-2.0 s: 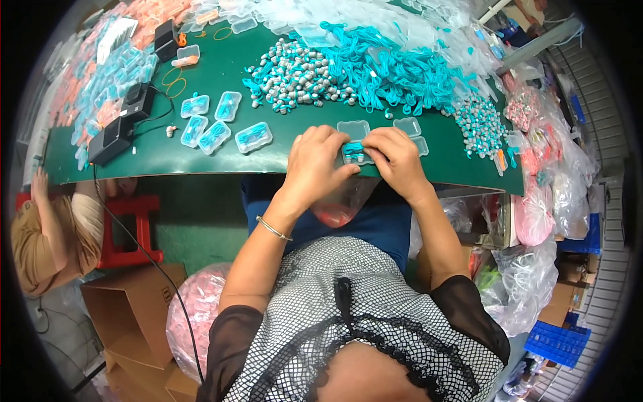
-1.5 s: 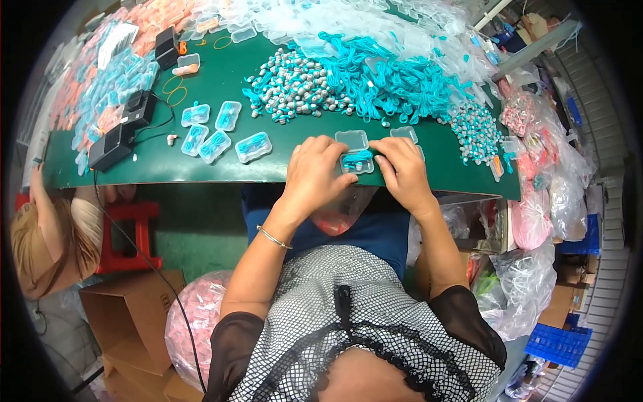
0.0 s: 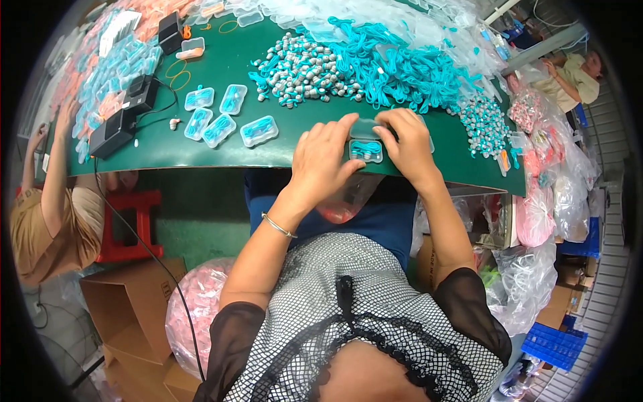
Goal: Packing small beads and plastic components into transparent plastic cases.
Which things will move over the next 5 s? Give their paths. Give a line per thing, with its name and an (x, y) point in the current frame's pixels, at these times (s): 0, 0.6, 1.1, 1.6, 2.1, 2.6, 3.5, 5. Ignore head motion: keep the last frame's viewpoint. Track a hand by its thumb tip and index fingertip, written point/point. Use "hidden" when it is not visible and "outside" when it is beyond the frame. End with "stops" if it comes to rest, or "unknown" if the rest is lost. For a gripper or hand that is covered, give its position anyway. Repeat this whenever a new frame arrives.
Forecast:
clear hinged plastic case: (366, 143) (341, 160) (213, 113) stops
clear hinged plastic case: (417, 133) (417, 133) (409, 139) (399, 144) (406, 146) (406, 146) (406, 146) (388, 145)
small turquoise and gray bead: hidden hidden hidden hidden hidden (393, 113) (383, 141) (379, 160)
left hand: (362, 161)/(356, 129) (339, 166)/(329, 153) (220, 116)/(206, 103) (354, 108)/(352, 101) (372, 112)/(370, 107) (390, 113)/(390, 110) (383, 146)/(384, 139) (376, 169)/(377, 143)
right hand: (375, 133)/(378, 119) (349, 167)/(345, 143) (401, 159)/(408, 137) (395, 162)/(405, 138) (397, 113)/(396, 109) (398, 120)/(399, 118) (470, 157)/(474, 151) (383, 106)/(388, 99)

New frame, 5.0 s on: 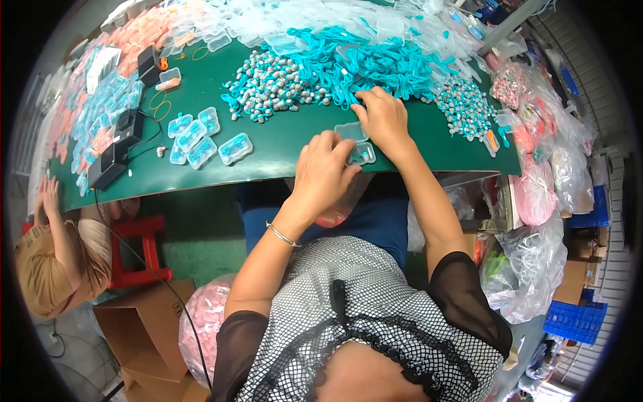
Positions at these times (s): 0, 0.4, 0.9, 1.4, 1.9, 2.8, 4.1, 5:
clear hinged plastic case: (356, 143) (349, 145) (347, 146) (347, 146) (349, 156) (215, 138) hidden hidden
coiled turquoise cord: hidden (371, 115) (352, 149) (351, 154) (350, 157) hidden hidden hidden
left hand: (354, 168)/(350, 143) (350, 172)/(348, 149) (347, 172)/(340, 148) (347, 171)/(341, 146) (349, 169)/(343, 140) (222, 147)/(209, 135) (229, 107)/(226, 102) (224, 118)/(225, 118)
right hand: (354, 105)/(358, 98) (380, 123)/(382, 117) (368, 153)/(367, 145) (366, 135)/(361, 121) (362, 163)/(359, 150) (332, 147)/(324, 139) (349, 142)/(356, 138) (421, 117)/(424, 114)

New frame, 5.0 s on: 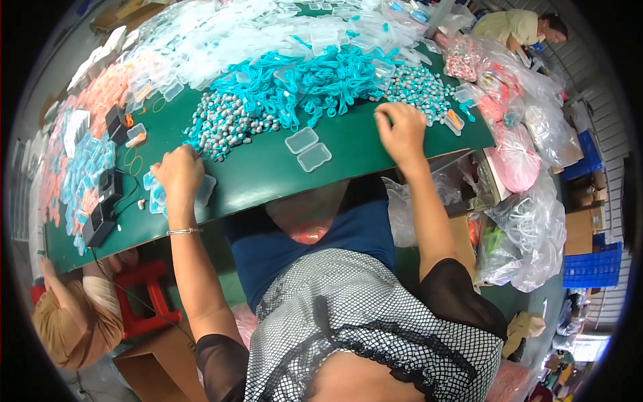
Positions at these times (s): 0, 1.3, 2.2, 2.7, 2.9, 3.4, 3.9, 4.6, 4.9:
clear hinged plastic case: (308, 150) (314, 148) (316, 155) (315, 154) (315, 154) (321, 163) (296, 168) (240, 176) (229, 180)
coiled turquoise cord: hidden hidden (322, 127) (313, 162) (316, 161) (320, 168) hidden hidden hidden
left hand: (193, 161)/(193, 160) (315, 167)/(307, 156) (316, 182)/(304, 156) (316, 182)/(303, 156) (316, 182)/(303, 157) (314, 176)/(306, 153) (288, 176)/(279, 170) (243, 180)/(233, 169) (277, 139)/(274, 133)
right hand: (376, 116)/(378, 113) (328, 155)/(321, 148) (331, 131)/(328, 123) (326, 158)/(319, 153) (324, 152)/(318, 144) (327, 168)/(320, 153) (300, 178)/(292, 165) (347, 45)/(338, 33) (347, 124)/(343, 114)

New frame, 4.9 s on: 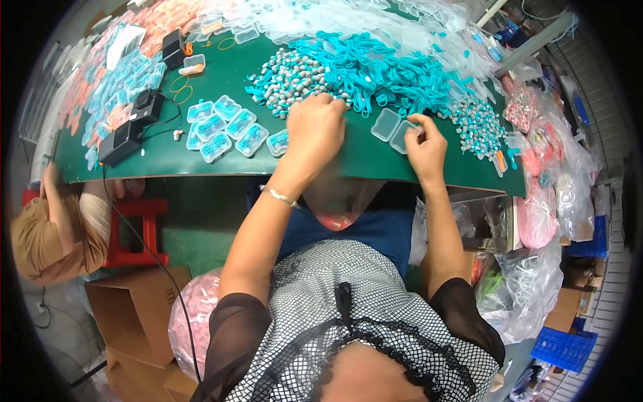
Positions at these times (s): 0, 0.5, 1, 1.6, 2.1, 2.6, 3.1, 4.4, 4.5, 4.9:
clear hinged plastic case: (396, 131) (389, 141) (384, 142) (384, 142) (384, 142) (382, 141) (380, 142) (365, 149) stops
left hand: (342, 118)/(342, 111) (344, 107)/(343, 101) (345, 106)/(342, 105) (347, 133)/(346, 130) (372, 149)/(368, 144) (378, 154)/(374, 147) (375, 165)/(373, 139) (360, 173)/(357, 146) (361, 175)/(359, 148) (360, 175)/(364, 155)
right hand: (409, 129)/(409, 119) (401, 135)/(405, 132) (395, 138)/(397, 136) (457, 130)/(458, 127) (431, 140)/(432, 136) (390, 158)/(394, 151) (381, 124)/(382, 117) (376, 157)/(372, 151) (378, 157)/(373, 151) (388, 165)/(388, 156)

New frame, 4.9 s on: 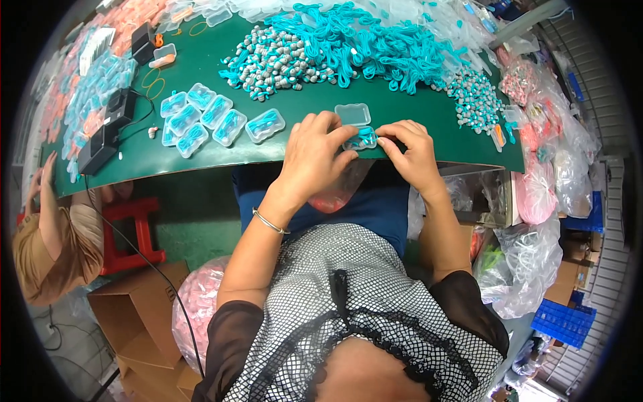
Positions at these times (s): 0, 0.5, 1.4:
clear hinged plastic case: (357, 127) (355, 126) (348, 144)
left hand: (351, 156)/(354, 133) (351, 154)/(353, 132) (344, 155)/(335, 143)
right hand: (380, 142)/(380, 133) (386, 147)/(382, 127) (352, 149)/(348, 135)

